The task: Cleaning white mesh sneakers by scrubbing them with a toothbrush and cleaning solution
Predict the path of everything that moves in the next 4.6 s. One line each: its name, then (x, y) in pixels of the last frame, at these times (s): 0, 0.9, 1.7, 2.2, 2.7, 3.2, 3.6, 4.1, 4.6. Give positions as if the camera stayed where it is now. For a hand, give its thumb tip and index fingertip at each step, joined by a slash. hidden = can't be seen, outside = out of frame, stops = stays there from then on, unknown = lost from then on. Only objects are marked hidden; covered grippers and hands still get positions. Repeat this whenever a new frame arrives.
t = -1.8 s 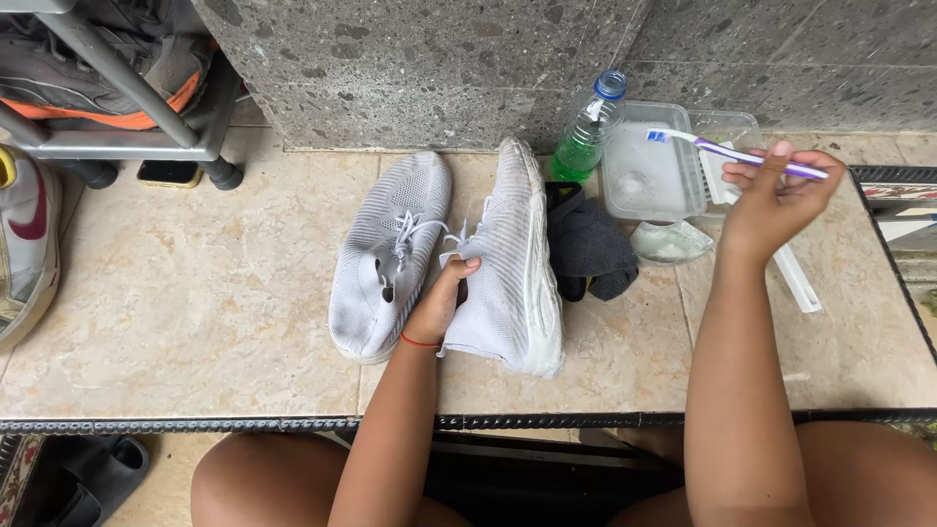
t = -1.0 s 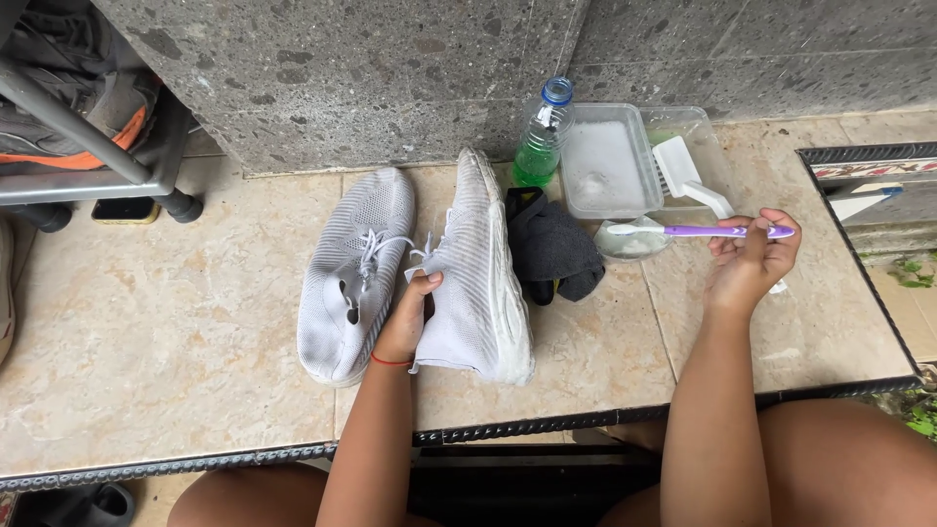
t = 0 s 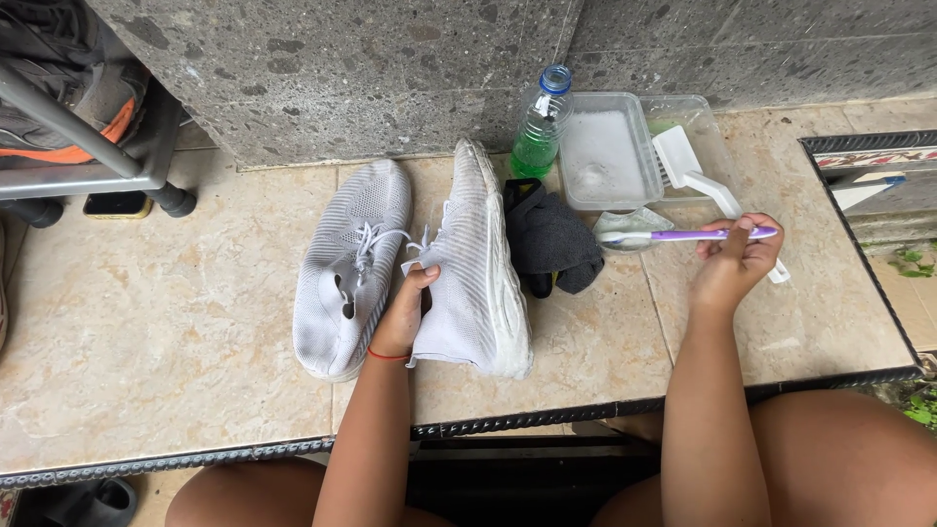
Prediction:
purple and white toothbrush: (687, 234) (704, 227) (660, 189) (589, 246) (583, 260) (572, 239) (580, 259) (576, 252) (574, 244)
left hand: (435, 268)/(457, 246) (436, 266)/(460, 246) (441, 251)/(460, 251) stops
right hand: (744, 219)/(746, 223) (766, 212)/(762, 225) (713, 204)/(715, 202) (634, 220)/(636, 210) (619, 228)/(626, 225) (617, 218)/(622, 216) stops

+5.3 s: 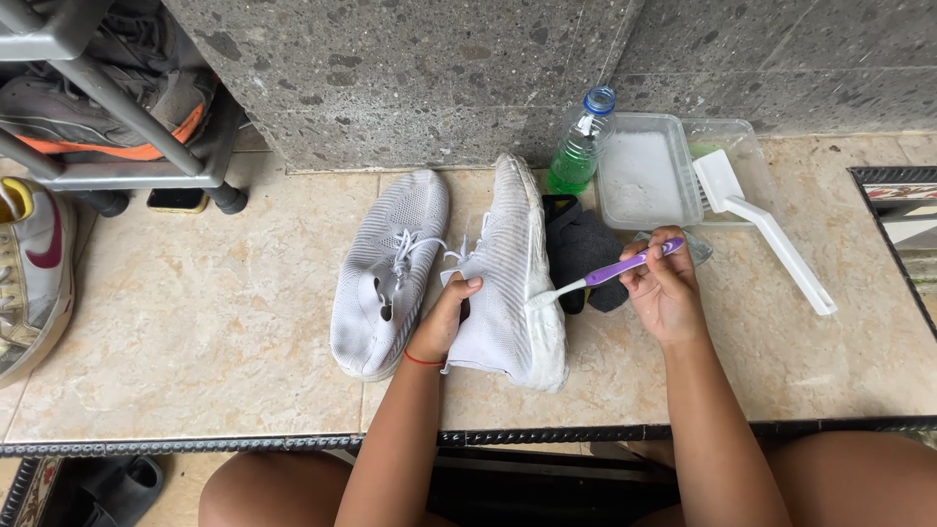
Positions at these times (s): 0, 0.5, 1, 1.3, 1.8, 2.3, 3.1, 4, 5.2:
purple and white toothbrush: (608, 272) (614, 252) (608, 255) (601, 262) (585, 271) (598, 230) (595, 257) stops
left hand: (475, 279)/(488, 273) (481, 272)/(497, 260) (481, 268)/(499, 257) (476, 268)/(497, 258) (448, 257)/(480, 247) (442, 256)/(486, 249) (448, 279)/(465, 288) (486, 287)/(502, 274) (488, 291)/(500, 283)
right hand: (656, 247)/(657, 244) (663, 241)/(668, 239) (659, 239)/(666, 237) (649, 244)/(656, 240) (629, 235)/(636, 230) (652, 221)/(651, 222) (639, 236)/(643, 236) stops

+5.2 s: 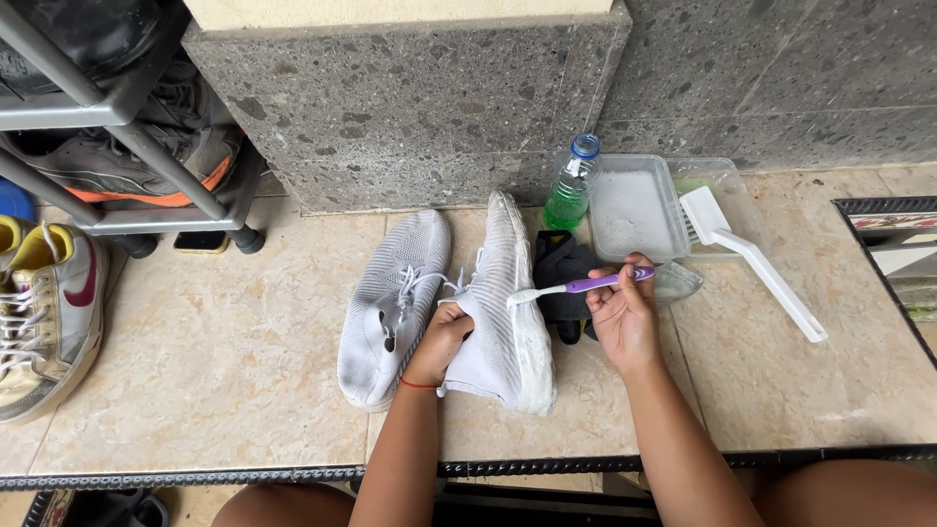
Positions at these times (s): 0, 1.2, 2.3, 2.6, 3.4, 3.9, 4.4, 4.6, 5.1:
purple and white toothbrush: (583, 284) (589, 286) (591, 278) (591, 278) (595, 310) (589, 291) (593, 281) (589, 294) (591, 295)

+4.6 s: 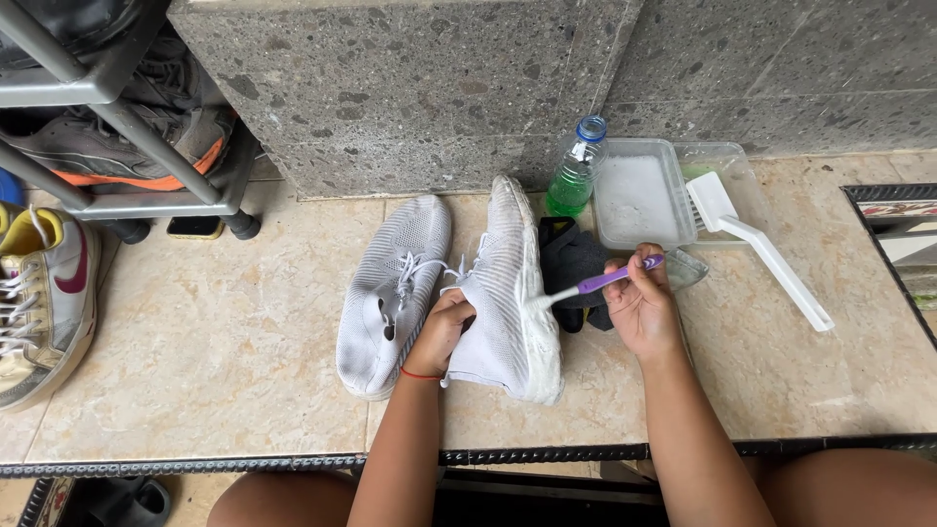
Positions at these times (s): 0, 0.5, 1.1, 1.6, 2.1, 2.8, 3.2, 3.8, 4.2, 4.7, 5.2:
purple and white toothbrush: (594, 283) (597, 284) (610, 255) (613, 261) (617, 272) (690, 242) (687, 257) (607, 276) (607, 284) stops
plastic bottle of green cleaner: (575, 171) (575, 171) (575, 171) (575, 171) (575, 171) (575, 171) (575, 171) (575, 171) (575, 171) (578, 171) (710, 187)
left hand: (488, 306)/(497, 295) (500, 296)/(504, 297) (516, 316)/(515, 305) (519, 325)/(518, 301) (519, 322)/(519, 298) (519, 318)/(519, 296) (522, 312)/(522, 296) (511, 301)/(512, 290) (512, 302)/(514, 291) (517, 302)/(518, 293) (522, 306)/(524, 298)
right hand: (637, 256)/(643, 257) (636, 256)/(645, 259) (664, 252)/(666, 256) (667, 253)/(669, 258) (670, 252)/(671, 259) (741, 248)/(736, 258) (736, 245)/(748, 256) (616, 289)/(640, 298) (575, 194)/(628, 153) (560, 184)/(592, 159) (686, 201)/(727, 147)

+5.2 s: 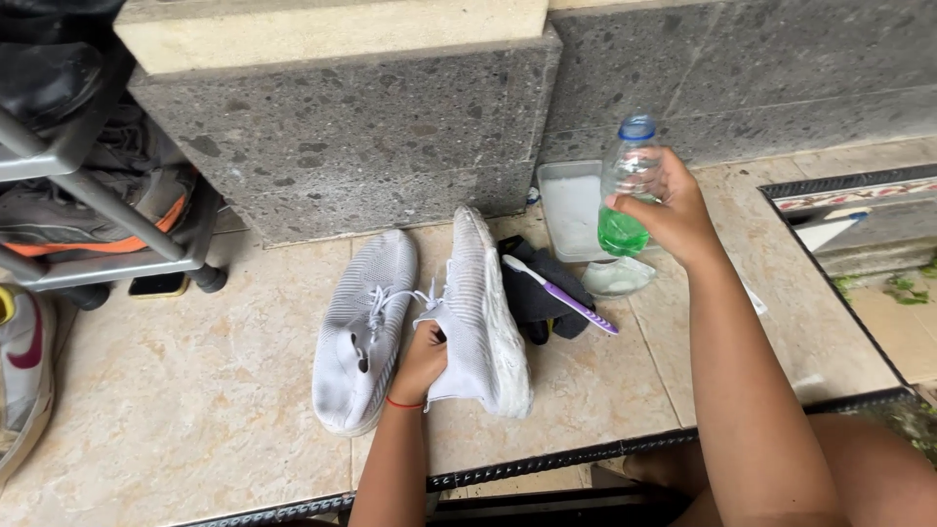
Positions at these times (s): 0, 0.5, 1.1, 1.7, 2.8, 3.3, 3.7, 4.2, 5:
white mesh sneaker with soapy sole: (479, 321) (454, 320) (508, 295) (518, 292) (529, 300) (523, 299) (525, 299) (527, 299) (483, 317)
plastic bottle of green cleaner: (630, 190) (642, 262) (663, 275) (655, 275) (658, 277) (657, 276) (660, 277) (670, 275) (527, 187)
left hand: (483, 322)/(484, 314) (451, 333)/(452, 323) (503, 299)/(502, 292) (509, 299)/(514, 303) (536, 286)/(529, 269) (538, 294)/(526, 275) (515, 299)/(527, 278) (498, 286)/(526, 265) (456, 301)/(450, 282)
right hand: (612, 205)/(637, 154) (636, 288)/(623, 235) (668, 309)/(663, 254) (660, 308)/(652, 252) (666, 309)/(652, 255) (667, 307)/(653, 254) (671, 308)/(657, 254) (654, 302)/(655, 246) (505, 200)/(545, 149)

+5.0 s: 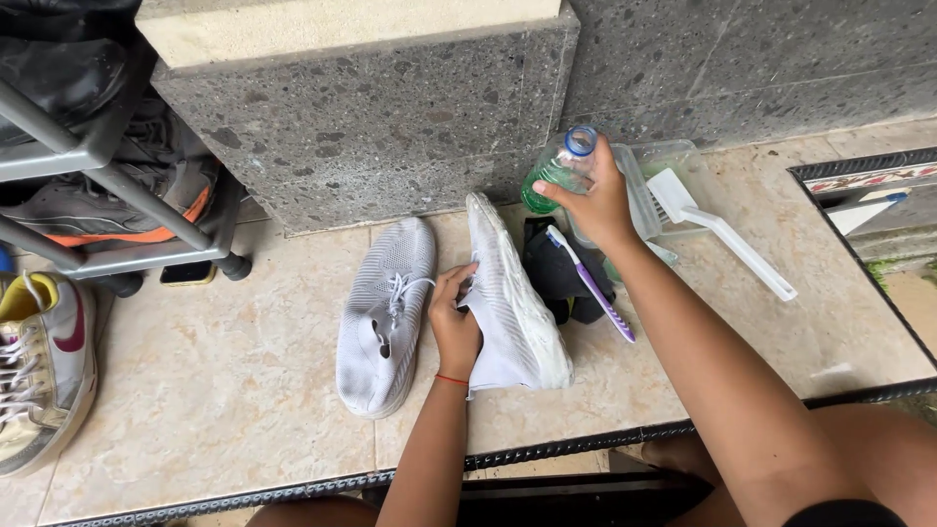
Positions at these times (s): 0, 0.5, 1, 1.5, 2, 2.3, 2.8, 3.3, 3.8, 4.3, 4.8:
purple and white toothbrush: (591, 284) (591, 284) (591, 284) (591, 284) (595, 285) (652, 247) (689, 273) (702, 262) (706, 257) (707, 258) (719, 257)
right hand: (534, 186)/(578, 134) (524, 194)/(565, 153) (532, 198)/(564, 162) (560, 202)/(604, 144) (606, 321)/(612, 308) (686, 257)/(684, 243) (727, 276)/(718, 271) (739, 247)/(735, 253) (751, 241)/(742, 248) (746, 236)/(738, 246) (763, 242)/(759, 249)

